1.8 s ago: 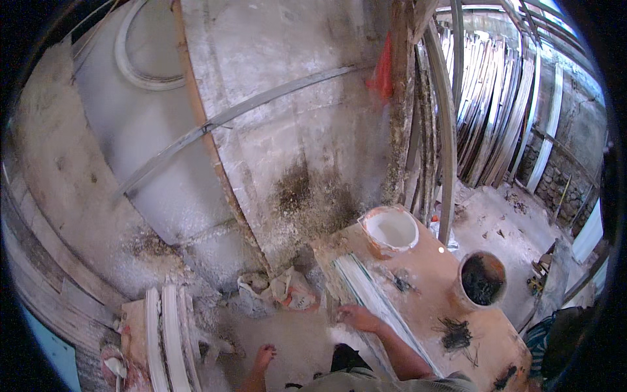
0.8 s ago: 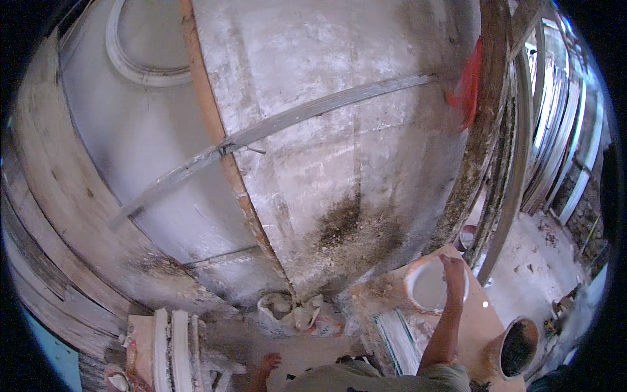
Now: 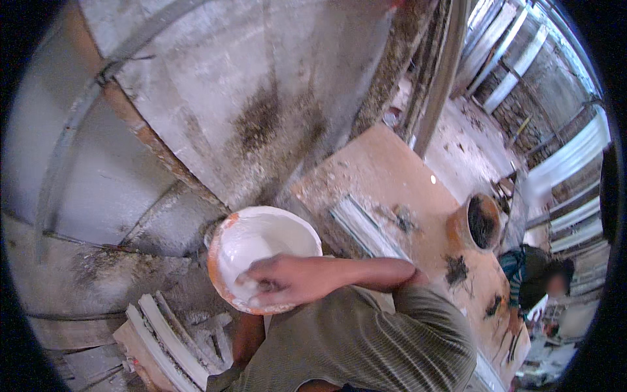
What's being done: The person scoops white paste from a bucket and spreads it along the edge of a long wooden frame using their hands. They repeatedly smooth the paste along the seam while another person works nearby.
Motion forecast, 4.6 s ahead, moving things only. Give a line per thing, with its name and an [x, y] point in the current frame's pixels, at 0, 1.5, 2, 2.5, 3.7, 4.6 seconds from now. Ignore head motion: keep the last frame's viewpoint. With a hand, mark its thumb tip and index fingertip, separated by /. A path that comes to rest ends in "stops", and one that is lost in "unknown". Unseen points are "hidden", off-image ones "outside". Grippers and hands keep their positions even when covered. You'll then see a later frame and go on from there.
orange bucket of white paste: [265, 259] hidden [324, 244] [382, 286] [484, 386] outside
right hand: [259, 296]/[249, 282] [347, 208]/[340, 206] [343, 216]/[335, 216] [384, 253]/[378, 249] [470, 356]/[464, 355] [496, 385]/[493, 384]

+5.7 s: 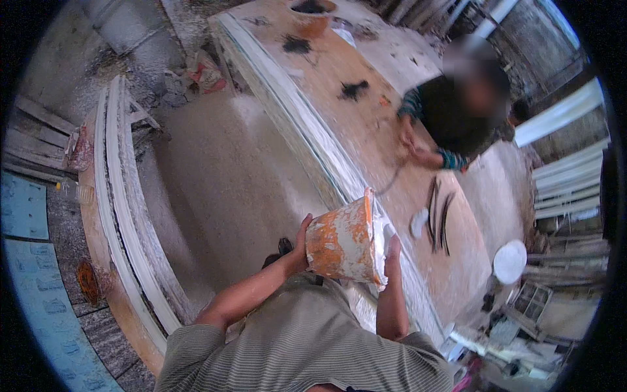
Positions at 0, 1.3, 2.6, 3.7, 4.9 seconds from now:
orange bucket of white paste: [345, 241] [201, 33] [196, 35] outside outside
left hand: [311, 212]/[339, 219] [184, 43]/[197, 44] [174, 27]/[181, 32] [217, 0]/[225, 3] [201, 16]/[207, 17]
right hand: [391, 227]/[382, 221] [245, 23]/[241, 24] [253, 39]/[256, 40] [253, 3]/[253, 8] [276, 35]/[279, 39]

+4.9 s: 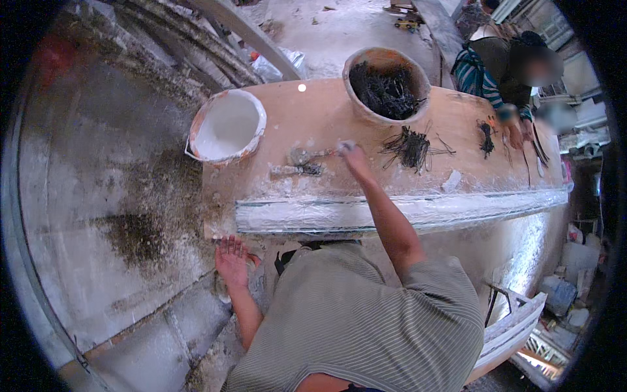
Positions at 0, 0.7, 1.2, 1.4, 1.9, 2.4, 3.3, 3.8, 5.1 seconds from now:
left hand: [215, 247]/[223, 237] [227, 268]/[233, 258] [204, 212]/[207, 207] [233, 174]/[231, 168] [250, 163]/[245, 160] [249, 171]/[243, 164] [278, 214]/[277, 209] [265, 225]/[247, 222] [427, 203]/[398, 208]
right hand: [339, 146]/[341, 144] [247, 200]/[247, 195] [285, 210]/[281, 209] [348, 207]/[349, 202] [399, 211]/[412, 201] [370, 186]/[375, 177] [327, 199]/[327, 192] [276, 219]/[274, 213] [416, 211]/[413, 204]

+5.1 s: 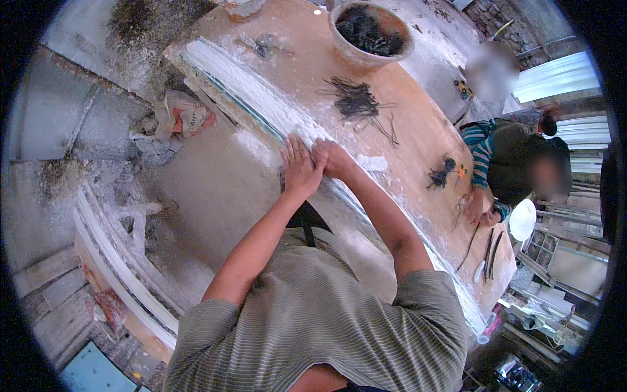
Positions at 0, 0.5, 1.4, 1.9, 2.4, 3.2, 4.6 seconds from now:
left hand: [324, 154]/[295, 138] [399, 233]/[373, 215] [466, 311]/[458, 299] [475, 332]/[472, 322] [474, 327]/[467, 320] [465, 306]/[452, 297] [254, 105]/[242, 97]
right hand: [311, 163]/[315, 156] [383, 229]/[383, 221] [455, 303]/[457, 299] [469, 326]/[470, 323] [469, 329]/[469, 326] [457, 296]/[458, 292] [267, 117]/[267, 110]

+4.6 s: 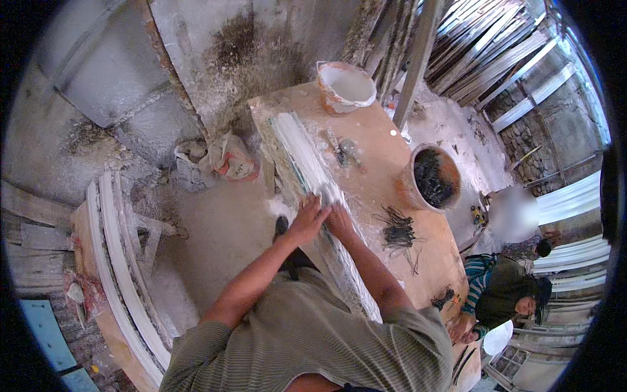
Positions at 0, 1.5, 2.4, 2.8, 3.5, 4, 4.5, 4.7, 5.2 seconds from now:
thin dark wire loop: hidden hidden [416, 264] [413, 268] [355, 184] [303, 120] [292, 118] stops
left hand: [326, 212]/[315, 196] [297, 120]/[304, 115] [318, 140]/[323, 135] [311, 145]/[315, 137] [306, 137]/[309, 134] [299, 120]/[301, 123] [288, 113]/[291, 116] [289, 110]/[292, 113] [289, 121]/[292, 120]
right hand: [324, 218]/[326, 210] [315, 149]/[319, 147] [395, 255]/[394, 260] [415, 275]/[415, 278] [376, 218]/[382, 216] [304, 130]/[309, 130] [299, 133]/[301, 134] [295, 130]/[299, 132] [278, 133]/[289, 136]

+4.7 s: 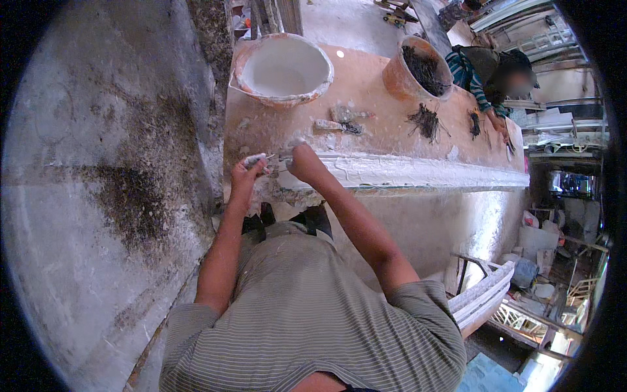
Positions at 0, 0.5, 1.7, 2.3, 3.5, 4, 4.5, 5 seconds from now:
thin dark wire loop: [277, 164] [271, 164] [272, 171] [264, 171] hidden hidden hidden hidden
left hand: [263, 160]/[263, 157] [267, 163]/[264, 158] [262, 171]/[259, 167] [255, 172]/[251, 168] [307, 188]/[320, 166] [392, 193]/[400, 177] [298, 196]/[310, 176] [263, 174]/[264, 158]
right hand: [289, 162]/[291, 158] [279, 183]/[283, 169] [336, 170]/[349, 167] [273, 182]/[285, 170] [383, 168]/[387, 169] [420, 170]/[428, 171] [369, 167]/[389, 162] [286, 189]/[295, 165]

